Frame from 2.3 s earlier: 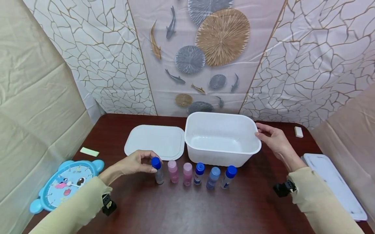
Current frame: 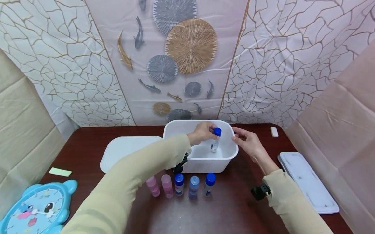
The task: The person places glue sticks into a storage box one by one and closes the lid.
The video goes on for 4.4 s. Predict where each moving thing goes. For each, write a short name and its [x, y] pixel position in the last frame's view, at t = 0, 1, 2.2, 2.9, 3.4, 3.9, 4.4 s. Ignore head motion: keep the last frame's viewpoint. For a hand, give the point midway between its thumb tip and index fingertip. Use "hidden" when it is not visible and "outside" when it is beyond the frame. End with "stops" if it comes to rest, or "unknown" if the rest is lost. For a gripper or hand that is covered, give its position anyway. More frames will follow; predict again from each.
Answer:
pink glue stick: [162, 179] [162, 179] [149, 179] [202, 137] [214, 147] [218, 150] [220, 151]
left hand: [221, 135] [192, 130] [155, 168] [206, 129] [221, 144] [225, 150] [222, 141]

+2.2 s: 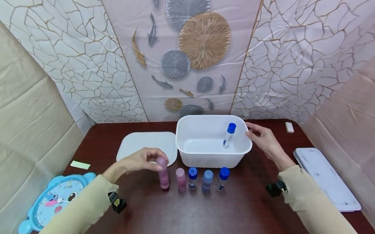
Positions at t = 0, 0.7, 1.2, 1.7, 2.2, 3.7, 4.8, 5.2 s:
pink glue stick: [163, 173] [215, 132] [227, 143] [231, 146] stops
pink glue stick: [181, 179] [181, 179] [181, 179] [181, 179] [181, 179] [181, 180] [208, 130] [213, 133]
left hand: [169, 163] [219, 124] [234, 140] [238, 146] [235, 137] [187, 174] [211, 125] [218, 128]

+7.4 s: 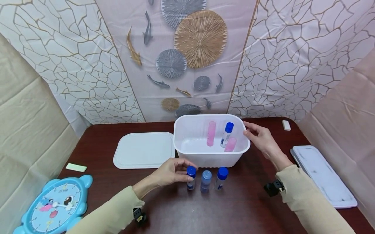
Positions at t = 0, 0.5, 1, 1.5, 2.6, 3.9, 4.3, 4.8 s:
labeled glue stick with blue cap: [191, 178] [194, 134] [212, 142] [214, 144] stops
light blue glue stick: [206, 181] [206, 181] [206, 181] [206, 181] [206, 182] [197, 133] [197, 136] [198, 137]
left hand: [198, 173] [199, 124] [219, 137] [221, 143] [214, 174] [204, 124] [206, 126] [206, 128]

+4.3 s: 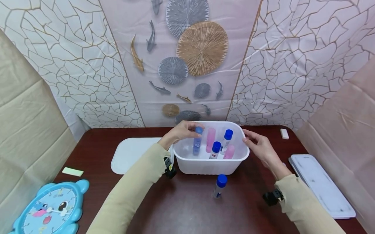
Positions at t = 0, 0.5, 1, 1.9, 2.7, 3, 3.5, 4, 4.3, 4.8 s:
clear glue stick with blue cap: [220, 186] [220, 186] [220, 186] [220, 186] [204, 135] [198, 147] [200, 152] [197, 153] stops
left hand: [206, 132] [206, 134] [205, 130] [232, 183] [209, 124] [206, 141] [208, 152] [197, 139] [148, 126] [120, 143]

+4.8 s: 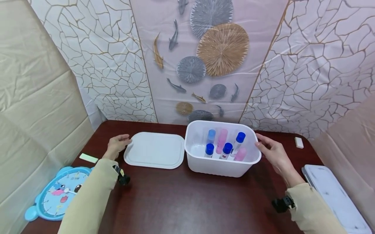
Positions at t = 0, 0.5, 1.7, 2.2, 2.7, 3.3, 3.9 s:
white plastic box lid: [155, 150] [154, 151] [150, 128] [162, 126] [206, 109] [227, 136] [224, 141]
left hand: [134, 137] [132, 145] [122, 128] [130, 119] [166, 106] [192, 132] [192, 139]
right hand: [259, 137] [259, 137] [196, 126] [202, 125] [250, 116] [267, 137] [261, 143]

